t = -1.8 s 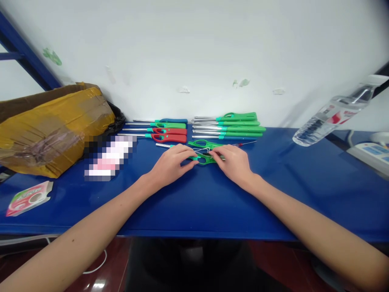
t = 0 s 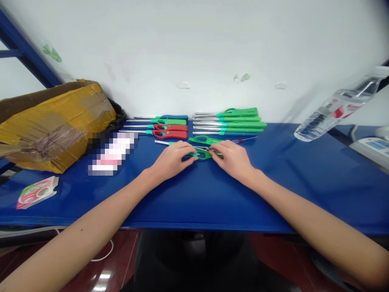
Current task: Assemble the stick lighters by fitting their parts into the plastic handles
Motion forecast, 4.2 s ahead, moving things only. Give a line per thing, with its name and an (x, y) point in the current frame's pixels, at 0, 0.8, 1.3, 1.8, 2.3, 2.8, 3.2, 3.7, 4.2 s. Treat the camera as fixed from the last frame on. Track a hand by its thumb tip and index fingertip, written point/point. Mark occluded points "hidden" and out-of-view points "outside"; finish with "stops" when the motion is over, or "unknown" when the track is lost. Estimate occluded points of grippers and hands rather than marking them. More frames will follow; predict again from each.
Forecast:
metal lighter nozzle with wired igniter: (165, 143) (165, 143) (168, 143) (166, 144) (165, 145) (163, 153) (163, 151) (161, 150) (161, 148)
left hand: (197, 157)/(198, 156) (195, 157)/(197, 154) (197, 160)/(200, 156) (196, 159)/(200, 155) (198, 159)/(201, 153) (204, 169)/(207, 166) (199, 163)/(203, 160) (200, 158)/(203, 151) (199, 156)/(201, 154)

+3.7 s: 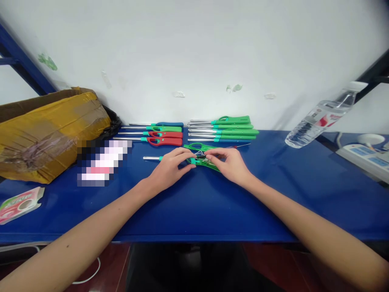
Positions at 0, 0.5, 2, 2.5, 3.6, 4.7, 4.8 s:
left hand: (195, 165)/(197, 158) (194, 164)/(196, 162) (195, 165)/(195, 163) (196, 165)/(195, 163) (161, 141)/(147, 131) (190, 161)/(193, 151) (194, 164)/(197, 154)
right hand: (208, 156)/(203, 155) (206, 157)/(204, 155) (204, 161)/(200, 161) (203, 160)/(201, 159) (204, 163)/(201, 164) (205, 153)/(204, 154) (204, 153)/(204, 154)

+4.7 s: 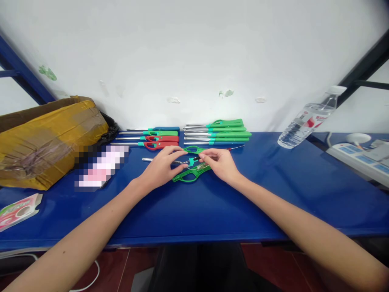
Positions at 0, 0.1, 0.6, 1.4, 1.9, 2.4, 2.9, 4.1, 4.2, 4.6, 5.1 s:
metal lighter nozzle with wired igniter: (150, 160) (151, 160) (152, 160) (150, 159) (160, 158) (151, 160) stops
small teal lighter trigger: (192, 162) (192, 162) (190, 162) (188, 156) (188, 163) (188, 170) (187, 163) (188, 160) stops
left hand: (186, 164)/(188, 154) (189, 167)/(192, 157) (187, 165)/(192, 160) (183, 160)/(187, 154) (187, 176)/(195, 175) (185, 169)/(190, 168) (183, 165)/(188, 163) (185, 162)/(190, 157) (185, 162)/(190, 156) (187, 165)/(189, 155) (184, 158)/(188, 155)

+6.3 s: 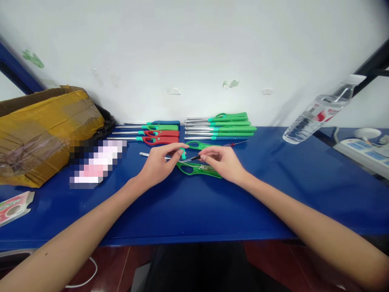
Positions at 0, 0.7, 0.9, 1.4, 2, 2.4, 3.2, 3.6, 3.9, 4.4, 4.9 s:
metal lighter nozzle with wired igniter: (148, 155) (148, 155) (148, 155) (148, 156) (147, 157) (147, 157) (147, 158) (146, 159) (147, 159) (144, 161) (142, 168)
small teal lighter trigger: (184, 155) (185, 154) (183, 158) (184, 158) (187, 157) (188, 156) (188, 161) (188, 163) (189, 163) (185, 159) (187, 160)
left hand: (184, 152)/(188, 148) (189, 160)/(188, 154) (189, 162)/(188, 159) (188, 161)/(190, 157) (189, 161)/(191, 156) (191, 161)/(192, 153) (190, 164)/(192, 157) (190, 164)/(192, 160) (191, 164)/(194, 161) (189, 162)/(189, 153) (189, 163)/(192, 156)
right hand: (200, 157)/(199, 157) (200, 157)/(198, 157) (200, 157)/(199, 157) (202, 157)/(201, 156) (200, 159)/(200, 157) (200, 158)/(200, 157) (197, 164)/(198, 163) (198, 164)/(196, 165) (198, 162)/(196, 163) (199, 160)/(199, 157) (200, 158)/(200, 155)

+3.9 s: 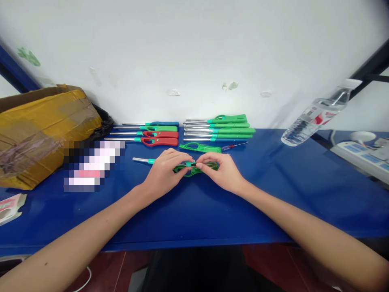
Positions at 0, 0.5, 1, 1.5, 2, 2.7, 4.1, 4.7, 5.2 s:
metal lighter nozzle with wired igniter: (145, 161) (143, 163) (140, 170) (139, 171) (140, 170) (140, 171) (136, 177) (131, 179) (132, 178)
small teal lighter trigger: (188, 165) (184, 161) (186, 162) (186, 162) (187, 163) (189, 166) (194, 168) (192, 172) (189, 171)
left hand: (190, 166)/(193, 163) (189, 164)/(189, 155) (189, 165)/(192, 158) (188, 165)/(191, 158) (191, 167)/(192, 160) (193, 170)/(192, 161) (192, 174)/(196, 171) (182, 170)/(196, 172) (180, 169)/(190, 152)
right hand: (197, 164)/(196, 165) (198, 162)/(198, 159) (200, 160)/(200, 157) (198, 163)/(198, 162) (197, 164)/(197, 165) (199, 168)/(194, 167) (203, 170)/(196, 170) (198, 172)/(193, 168) (193, 172)/(187, 170)

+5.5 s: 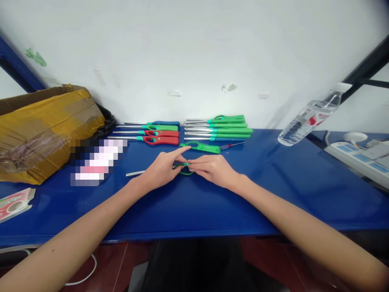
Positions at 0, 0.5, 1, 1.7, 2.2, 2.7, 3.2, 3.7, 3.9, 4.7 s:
left hand: (181, 166)/(192, 148) (179, 165)/(182, 167) (180, 164)/(182, 166) (180, 164)/(179, 167) (178, 163)/(179, 165) (179, 163)/(180, 165) (179, 163)/(180, 165) (181, 162)/(184, 162) (188, 170)/(189, 165) (187, 171)/(192, 170)
right hand: (194, 170)/(188, 170) (196, 169)/(188, 168) (195, 169)/(189, 166) (195, 170)/(188, 168) (195, 169)/(188, 168) (194, 167)/(188, 167) (194, 167)/(187, 167) (197, 170)/(184, 167) (201, 169)/(185, 165) (201, 164)/(197, 166)

